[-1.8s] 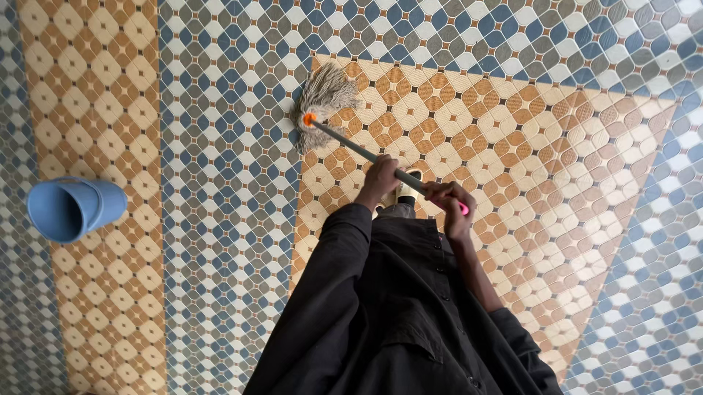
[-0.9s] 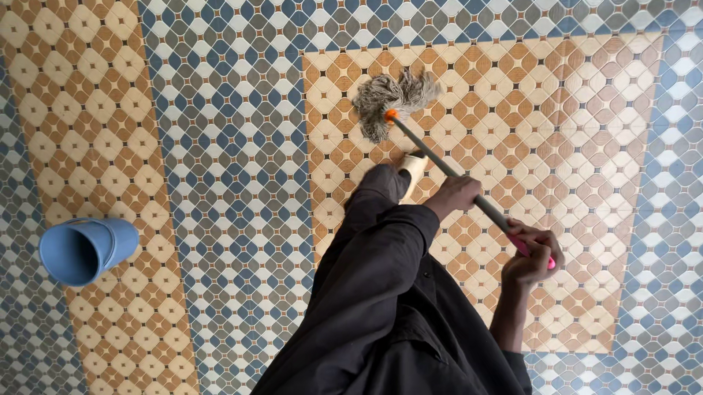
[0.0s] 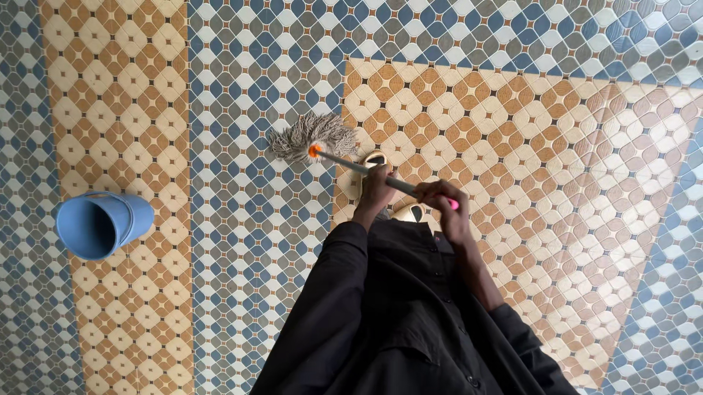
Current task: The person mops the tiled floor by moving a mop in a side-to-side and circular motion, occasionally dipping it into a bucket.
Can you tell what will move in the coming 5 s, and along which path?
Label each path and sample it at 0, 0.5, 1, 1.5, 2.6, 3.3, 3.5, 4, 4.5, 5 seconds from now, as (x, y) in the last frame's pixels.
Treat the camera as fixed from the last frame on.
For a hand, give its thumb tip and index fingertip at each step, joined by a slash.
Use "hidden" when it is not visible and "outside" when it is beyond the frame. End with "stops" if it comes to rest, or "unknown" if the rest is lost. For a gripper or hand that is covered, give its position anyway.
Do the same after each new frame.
string mop with grey handle: (349, 165) (419, 104) (405, 97) (327, 97) (388, 127) (349, 140) (387, 149) (409, 178) (293, 116) (253, 119)
left hand: (397, 172)/(388, 178) (469, 153)/(459, 153) (446, 148)/(447, 145) (384, 130)/(375, 134) (433, 177)/(435, 171) (403, 169)/(399, 171) (435, 187)/(429, 191) (448, 231)/(452, 229) (346, 160)/(346, 155) (319, 140)/(315, 147)
right hand: (433, 199)/(427, 199) (500, 200)/(495, 198) (487, 176)/(478, 172) (412, 140)/(403, 143) (494, 194)/(478, 197) (433, 195)/(420, 200) (458, 231)/(446, 231) (472, 300)/(466, 302) (358, 191)/(351, 189) (308, 162)/(301, 165)

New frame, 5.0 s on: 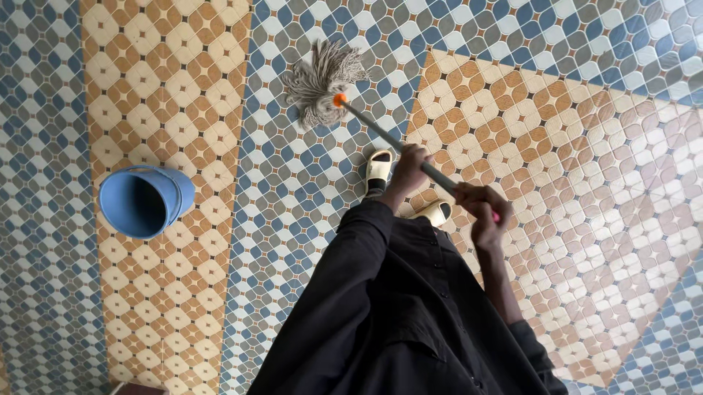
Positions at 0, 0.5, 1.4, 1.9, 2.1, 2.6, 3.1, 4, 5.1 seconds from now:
string mop with grey handle: (382, 133) (476, 162) (330, 131) (399, 125) (442, 119) (462, 147) (379, 145) (410, 106) (319, 79)
left hand: (432, 156)/(425, 161) (508, 216)/(508, 215) (377, 160)/(380, 156) (448, 153)/(444, 155) (479, 166)/(478, 165) (479, 191)/(481, 188) (408, 169)/(405, 168) (437, 161)/(436, 159) (383, 126)/(375, 130)
right hand: (477, 203)/(466, 204) (566, 277)/(556, 276) (423, 176)/(410, 176) (495, 200)/(482, 207) (515, 228)/(504, 228) (524, 254)/(514, 248) (463, 210)/(451, 207) (445, 217)/(441, 212) (391, 158)/(381, 163)

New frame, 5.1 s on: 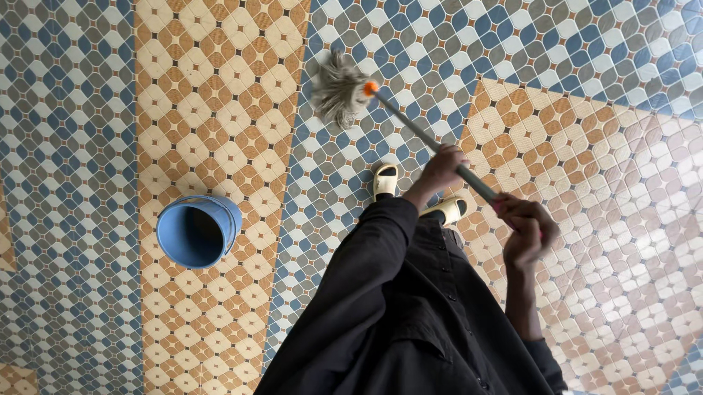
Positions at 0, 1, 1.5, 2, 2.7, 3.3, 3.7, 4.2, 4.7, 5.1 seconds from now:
string mop with grey handle: (417, 131) (343, 158) (444, 173) (487, 195) (429, 181) (584, 235) (560, 241) (440, 204) (390, 223) (471, 248)
left hand: (467, 169)/(459, 173) (388, 183)/(386, 181) (483, 210)/(477, 217) (501, 251)/(504, 247) (441, 204)/(433, 203) (563, 265)/(558, 264) (539, 275)/(541, 272) (450, 229)/(451, 223) (432, 237)/(423, 237) (512, 287)/(504, 285)
right hand: (523, 220)/(509, 223) (450, 207)/(437, 209) (549, 268)/(534, 274) (583, 337)/(573, 331) (509, 254)/(495, 253) (637, 356)/(625, 348) (648, 372)/(636, 364) (530, 289)/(519, 286) (486, 304)/(473, 305) (554, 380)/(539, 374)

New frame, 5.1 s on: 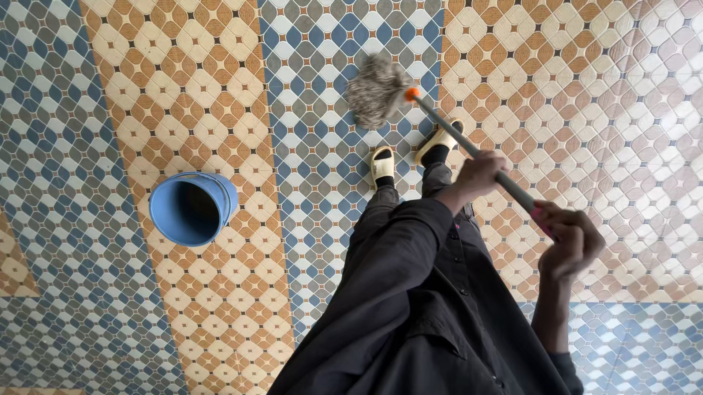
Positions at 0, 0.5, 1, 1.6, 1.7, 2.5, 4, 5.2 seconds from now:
string mop with grey handle: (453, 133) (435, 137) (337, 152) (443, 185) (471, 194) (347, 209) (400, 218) (598, 202)
left hand: (509, 172)/(501, 174) (484, 180)/(486, 175) (390, 164)/(379, 166) (484, 203)/(481, 203) (505, 214)/(499, 216) (387, 216)/(385, 213) (441, 247)/(440, 240) (588, 238)/(592, 237)
right hand: (563, 230)/(546, 230) (564, 224)/(554, 226) (435, 185)/(427, 194) (552, 264)/(537, 266) (574, 283)/(559, 283) (441, 258)/(430, 264) (522, 294)/(502, 299) (693, 338)/(679, 330)

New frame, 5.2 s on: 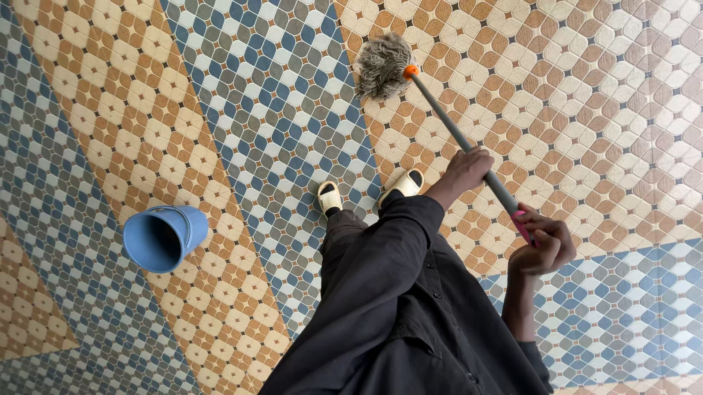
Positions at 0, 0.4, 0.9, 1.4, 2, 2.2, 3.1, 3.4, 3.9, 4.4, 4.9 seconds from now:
string mop with grey handle: (450, 126) (382, 138) (399, 144) (521, 117) (466, 102) (429, 113) (585, 65) (620, 72) (502, 95) (484, 109) (647, 80)
left hand: (483, 171)/(485, 169) (429, 166)/(417, 165) (449, 169)/(447, 167) (540, 170)/(543, 164) (509, 142)/(504, 139) (478, 143)/(468, 144) (620, 115)/(606, 117) (635, 132)/(636, 125) (540, 127)/(531, 123) (532, 125)/(521, 133) (684, 128)/(672, 128)
right hand: (543, 235)/(532, 231) (487, 196)/(473, 197) (519, 198)/(502, 202) (589, 220)/(576, 215) (612, 157)/(595, 166) (564, 152)/(546, 159) outside outside (674, 117)/(659, 129) (647, 121)/(636, 137) outside

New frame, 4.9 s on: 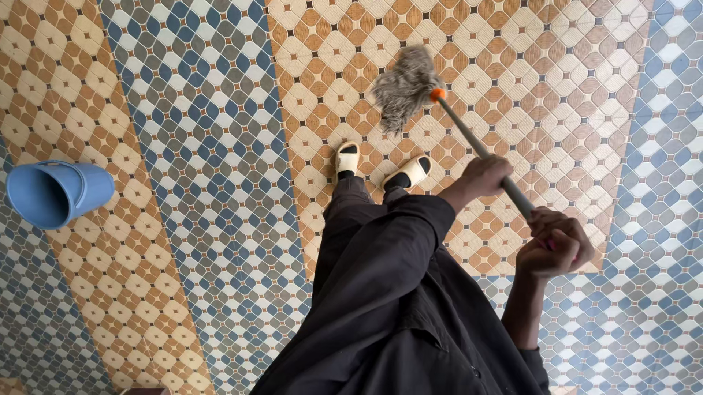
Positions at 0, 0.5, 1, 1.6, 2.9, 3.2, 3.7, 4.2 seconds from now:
string mop with grey handle: (468, 135) (397, 157) (315, 185) (432, 168) (522, 171) (610, 184) (557, 161) (543, 125)
left hand: (509, 183)/(502, 181) (445, 182)/(443, 173) (371, 198)/(366, 198) (482, 202)/(472, 202) (548, 205)/(533, 204) (598, 227)/(595, 220) (550, 200)/(550, 194) (567, 161)/(552, 165)
right hand: (561, 235)/(547, 237) (508, 205)/(497, 219) (404, 218)/(398, 229) (533, 264)/(528, 277) (646, 270)/(633, 276) (680, 303)/(666, 304) (666, 266)/(648, 270) outside/(688, 218)

